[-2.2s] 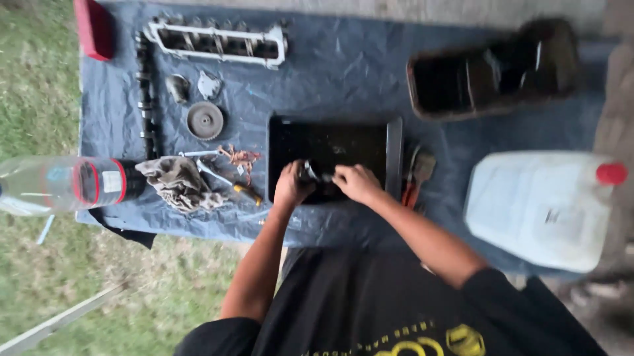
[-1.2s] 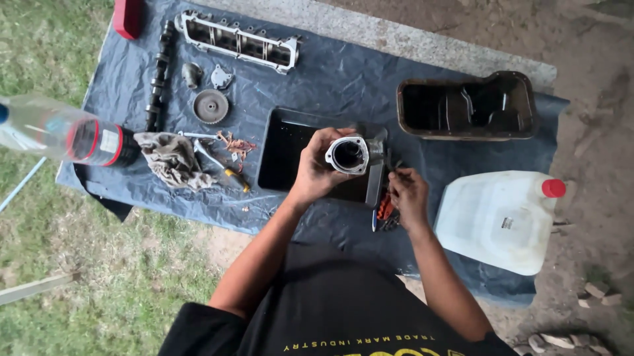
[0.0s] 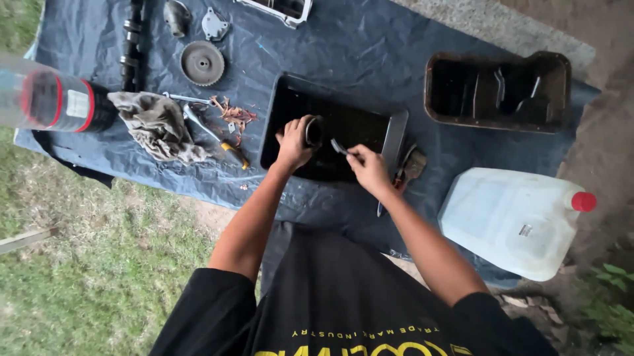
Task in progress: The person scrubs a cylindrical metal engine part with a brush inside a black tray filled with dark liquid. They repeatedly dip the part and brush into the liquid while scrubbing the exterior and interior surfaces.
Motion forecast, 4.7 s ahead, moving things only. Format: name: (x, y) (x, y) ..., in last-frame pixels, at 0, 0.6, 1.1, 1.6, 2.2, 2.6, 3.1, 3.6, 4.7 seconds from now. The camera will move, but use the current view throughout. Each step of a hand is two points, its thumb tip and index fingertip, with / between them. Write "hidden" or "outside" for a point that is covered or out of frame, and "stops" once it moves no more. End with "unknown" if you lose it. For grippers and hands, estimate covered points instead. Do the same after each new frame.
cylindrical metal engine housing: (312, 132) (311, 126) (315, 122) (315, 125) (316, 123) (313, 126) (315, 121) (308, 119) (329, 127)
small scrubbing brush: (344, 151) (328, 141) (330, 130) (330, 134) (328, 130) (327, 140) (327, 115) (350, 126) (363, 140)
left hand: (317, 149)/(312, 118) (313, 142)/(314, 115) (318, 141)/(316, 116) (322, 143)/(315, 116) (318, 141)/(316, 115) (315, 145)/(315, 116) (319, 140)/(317, 114) (321, 133)/(311, 111) (319, 116)/(319, 118)
right hand: (349, 155)/(348, 151) (332, 143)/(333, 144) (335, 132)/(339, 136) (334, 136)/(336, 137) (330, 130)/(335, 133) (330, 144)/(333, 145) (338, 113)/(335, 115) (356, 128)/(358, 131) (367, 145)/(367, 145)

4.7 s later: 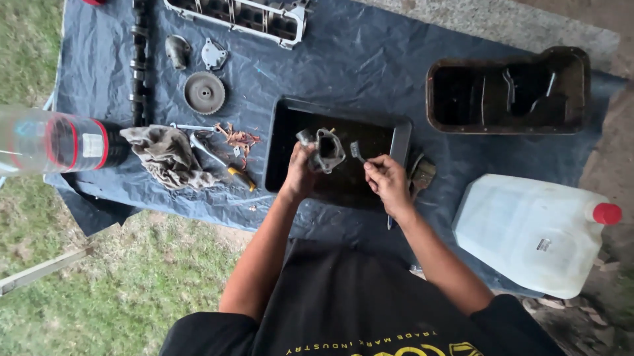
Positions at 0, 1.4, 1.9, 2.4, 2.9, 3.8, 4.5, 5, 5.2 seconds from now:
cylindrical metal engine housing: (326, 149) (319, 155) (314, 148) (311, 147) (309, 145) (310, 144) (312, 157) (309, 156) (310, 152)
small scrubbing brush: (362, 158) (334, 156) (341, 155) (334, 151) (332, 151) (351, 150) (331, 161) (337, 148) (329, 153)
left hand: (314, 140)/(316, 141) (305, 137)/(308, 143) (299, 143)/(295, 144) (291, 141)/(293, 147) (290, 141)/(294, 148) (290, 137)/(294, 144) (300, 139)/(304, 150) (296, 133)/(301, 147) (300, 130)/(304, 147)
right hand: (366, 163)/(367, 163) (338, 158)/(345, 164) (347, 159)/(348, 161) (338, 154)/(341, 156) (337, 156)/(339, 158) (356, 154)/(358, 154) (337, 164)/(342, 166) (341, 149)/(348, 159) (334, 156)/(341, 162)

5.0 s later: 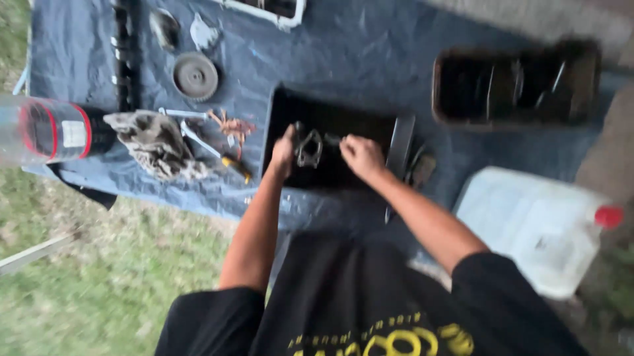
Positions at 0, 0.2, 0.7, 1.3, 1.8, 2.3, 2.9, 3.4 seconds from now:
small scrubbing brush: (338, 141) (330, 146) (336, 143) (349, 140) (329, 151) (330, 154) (345, 141) (368, 167)
left hand: (295, 124)/(299, 138) (300, 121)/(302, 138) (299, 126)/(301, 141) (297, 127)/(300, 142) (301, 128)/(302, 143) (298, 126)/(303, 143) (297, 126)/(302, 143) (322, 154)/(312, 138)
right hand: (342, 143)/(349, 153) (335, 150)/(342, 156) (341, 150)/(347, 154) (353, 146)/(358, 148) (334, 156)/(338, 158) (334, 158)/(342, 165) (349, 148)/(354, 151) (375, 181)/(373, 175)

